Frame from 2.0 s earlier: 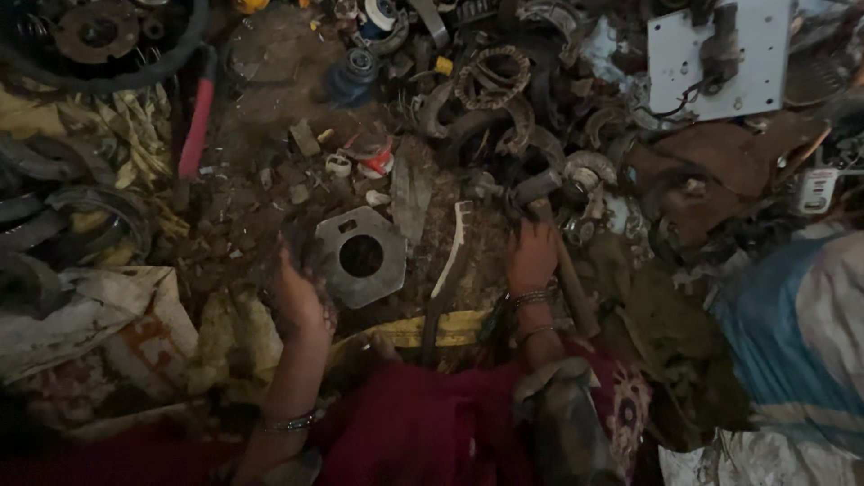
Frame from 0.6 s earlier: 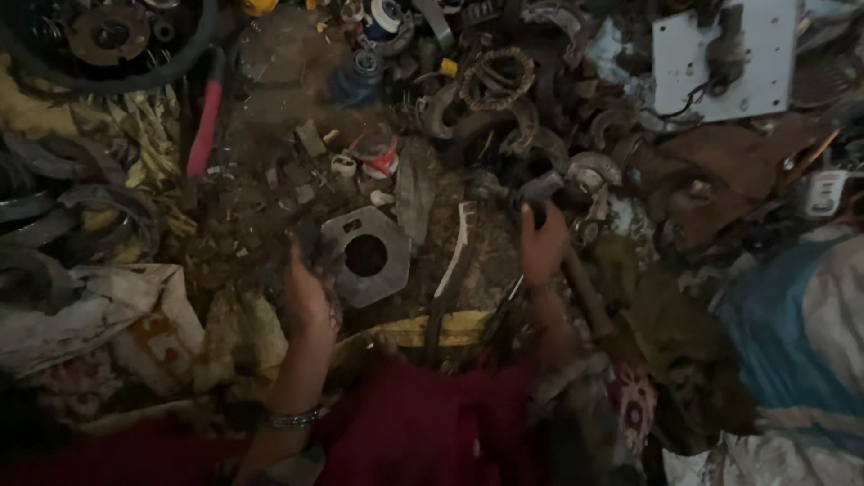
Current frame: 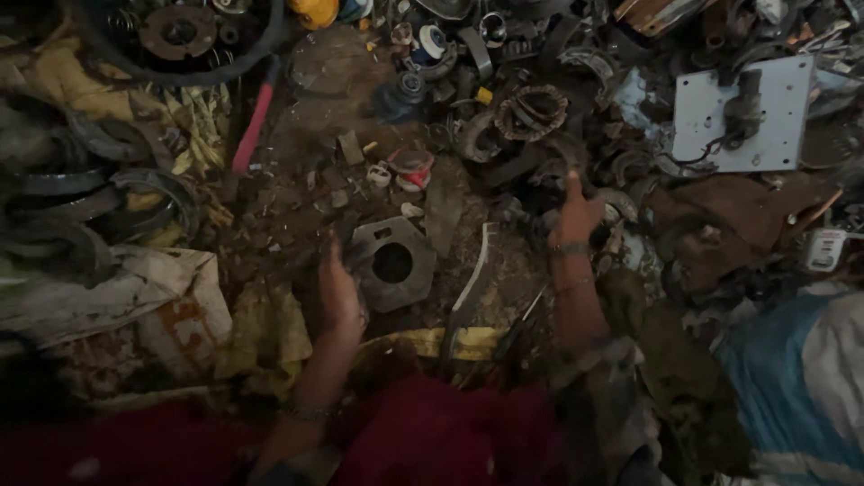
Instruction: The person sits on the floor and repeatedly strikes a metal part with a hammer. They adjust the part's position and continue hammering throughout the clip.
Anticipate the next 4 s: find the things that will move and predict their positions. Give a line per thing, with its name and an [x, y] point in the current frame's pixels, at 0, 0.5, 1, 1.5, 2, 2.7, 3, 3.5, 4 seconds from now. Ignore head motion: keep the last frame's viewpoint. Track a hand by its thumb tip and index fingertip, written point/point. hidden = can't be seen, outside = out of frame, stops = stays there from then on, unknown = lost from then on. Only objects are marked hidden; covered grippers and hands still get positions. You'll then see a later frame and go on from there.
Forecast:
sledge hammer with wooden handle: [595, 281] [595, 281] [595, 281] [580, 262] [581, 261] [590, 271] [620, 277] [479, 371] [475, 398]
curved metal brake shoe: [570, 159] [521, 265] [439, 275] [425, 264] [422, 266] [420, 265] [423, 266] [418, 260] [415, 266]
left hand: [329, 242]/[345, 243] [422, 267]/[420, 258] [440, 286]/[427, 264] [401, 303]/[419, 278] [397, 307]/[384, 303] [415, 306]/[406, 262] [416, 303]/[406, 262] [400, 302]/[409, 259] [403, 300]/[409, 262]
right hand: [573, 175]/[570, 192] [548, 314]/[554, 305] [503, 310]/[511, 289] [587, 284]/[611, 280] [570, 287]/[602, 278] [566, 288]/[588, 295] [580, 295]/[590, 286] [454, 375]/[453, 363] [462, 381]/[476, 352]

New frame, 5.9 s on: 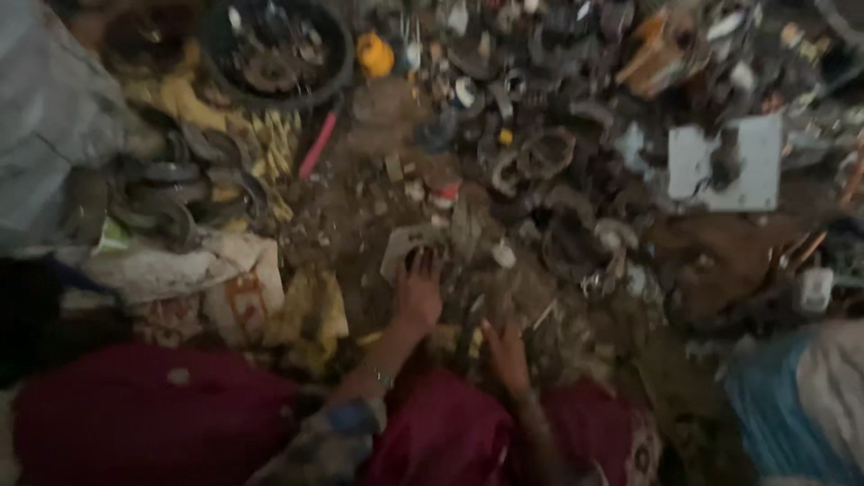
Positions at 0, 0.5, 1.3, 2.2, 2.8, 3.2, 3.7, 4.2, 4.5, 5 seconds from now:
sledge hammer with wooden handle: [494, 290] [548, 284] [503, 297] [535, 280] [512, 286] [646, 290] [573, 278] [497, 292] [671, 301] [522, 287]
left hand: [403, 256]/[425, 245] [441, 281]/[435, 251] [416, 276]/[423, 250] [429, 284]/[429, 254] [429, 294]/[428, 261] [430, 293]/[431, 274] [433, 297]/[430, 292] [427, 298]/[428, 288] [431, 299]/[429, 295] [426, 303]/[424, 297]
right hand: [483, 321]/[492, 326] [503, 311]/[512, 295] [489, 325]/[504, 321] [514, 324]/[519, 322] [496, 323]/[502, 330] [577, 328]/[586, 309] [549, 316]/[544, 310] [493, 325]/[498, 326] [585, 317]/[574, 314] [513, 316]/[516, 317]

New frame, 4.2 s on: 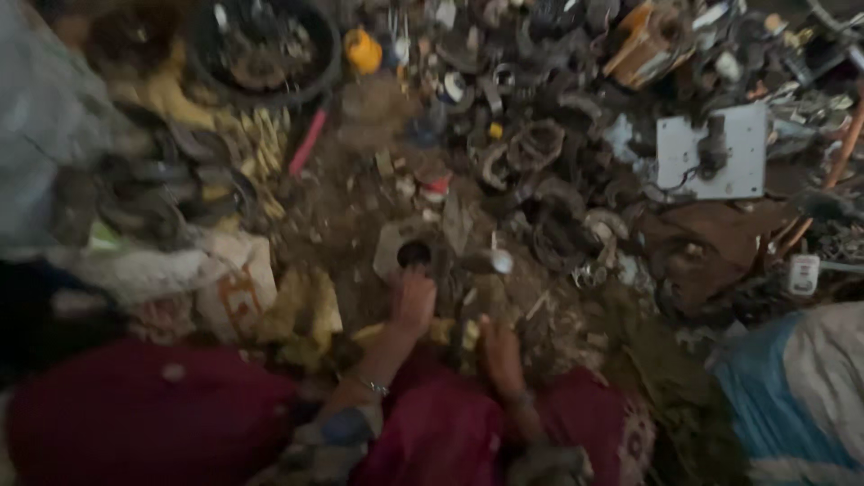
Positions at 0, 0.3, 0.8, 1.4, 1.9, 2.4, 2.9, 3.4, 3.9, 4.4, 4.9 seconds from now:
sledge hammer with wooden handle: [490, 290] [660, 293] [515, 284] [496, 280] [578, 288] [672, 299] [535, 273] [477, 292] [713, 325] [649, 279] [517, 290]
right hand: [487, 323]/[492, 323] [577, 312]/[566, 309] [506, 313]/[510, 314] [490, 310]/[498, 309] [519, 311]/[539, 288] [583, 325]/[588, 312] [525, 310]/[527, 329] [495, 315]/[501, 312] [543, 317]/[556, 301] [564, 310]/[583, 294] [509, 324]/[528, 306]

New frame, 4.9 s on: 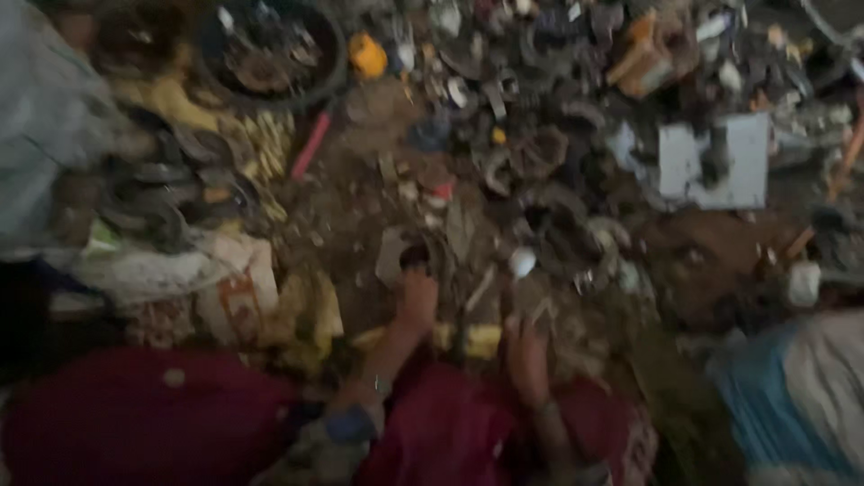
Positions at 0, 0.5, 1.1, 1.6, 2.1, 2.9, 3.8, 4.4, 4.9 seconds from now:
sledge hammer with wooden handle: [520, 290] [539, 296] [673, 331] [668, 306] [520, 280] [638, 291] [712, 334] [539, 294] [544, 299]
left hand: [426, 297]/[427, 290] [426, 286]/[427, 277] [428, 290]/[432, 269] [427, 289]/[424, 284] [424, 281]/[427, 268] [425, 282]/[425, 285] [427, 281]/[427, 276] [418, 286]/[420, 293] [435, 275]/[426, 262]
right hand: [512, 323]/[531, 306] [512, 322]/[526, 308] [523, 324]/[533, 312] [567, 314]/[564, 312] [520, 325]/[525, 322] [563, 297]/[562, 300] [534, 309]/[536, 316] [530, 316]/[525, 340] [540, 313]/[527, 331]

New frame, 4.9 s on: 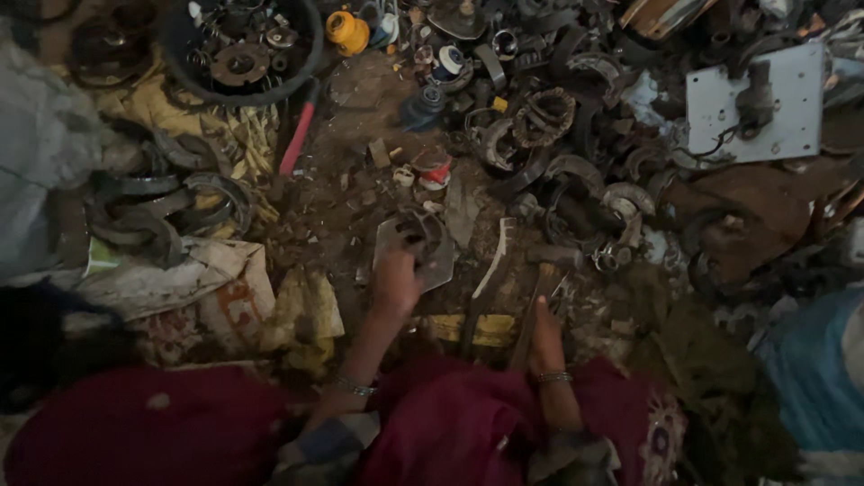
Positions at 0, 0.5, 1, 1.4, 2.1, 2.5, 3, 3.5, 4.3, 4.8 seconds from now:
sledge hammer with wooden handle: [545, 283] [549, 281] [548, 283] [546, 283] [542, 268] [522, 251] [609, 235] [507, 258] [575, 248] [502, 268]
curved metal brake shoe: [424, 232] [419, 266] [420, 240] [431, 243] [435, 236] [430, 240] stops
left hand: [421, 269]/[412, 256] [419, 225]/[410, 241] [435, 260]/[413, 231] [419, 286]/[415, 286] [411, 284]/[413, 278] [415, 287]/[415, 283] [412, 305]/[412, 291] stops
right hand: [542, 298]/[530, 317] [547, 297]/[530, 303] [544, 296]/[523, 308] [541, 293]/[528, 299] [514, 305]/[520, 300] [481, 294]/[502, 284] [536, 281]/[555, 261] [496, 307]/[509, 316] [538, 293]/[552, 276] [492, 304]/[506, 304]

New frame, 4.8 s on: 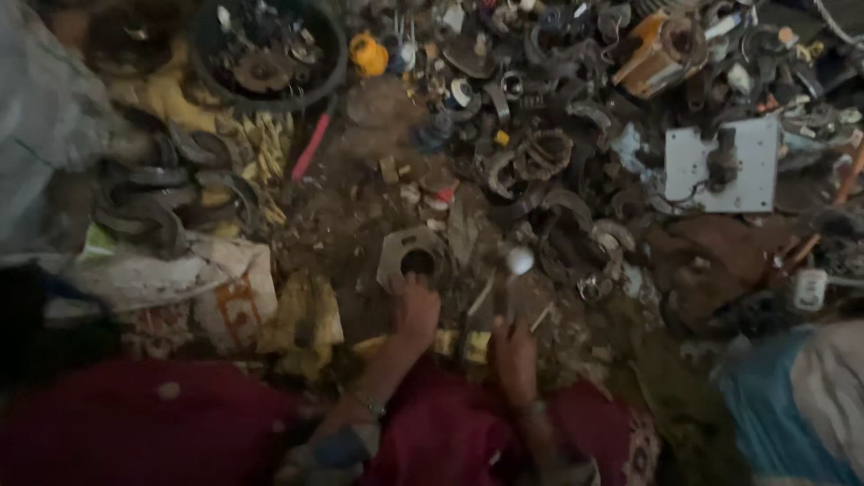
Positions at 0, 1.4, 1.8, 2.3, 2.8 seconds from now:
sledge hammer with wooden handle: [512, 290] [517, 285] [671, 319] [577, 291] [486, 304]
left hand: [419, 316]/[422, 308] [423, 314]/[425, 302] [429, 300]/[425, 286] [420, 303]/[420, 299] [421, 293]/[421, 288]
right hand: [501, 323]/[512, 325] [511, 325]/[518, 330] [583, 334]/[582, 308] [550, 330]/[570, 318] [495, 328]/[504, 320]

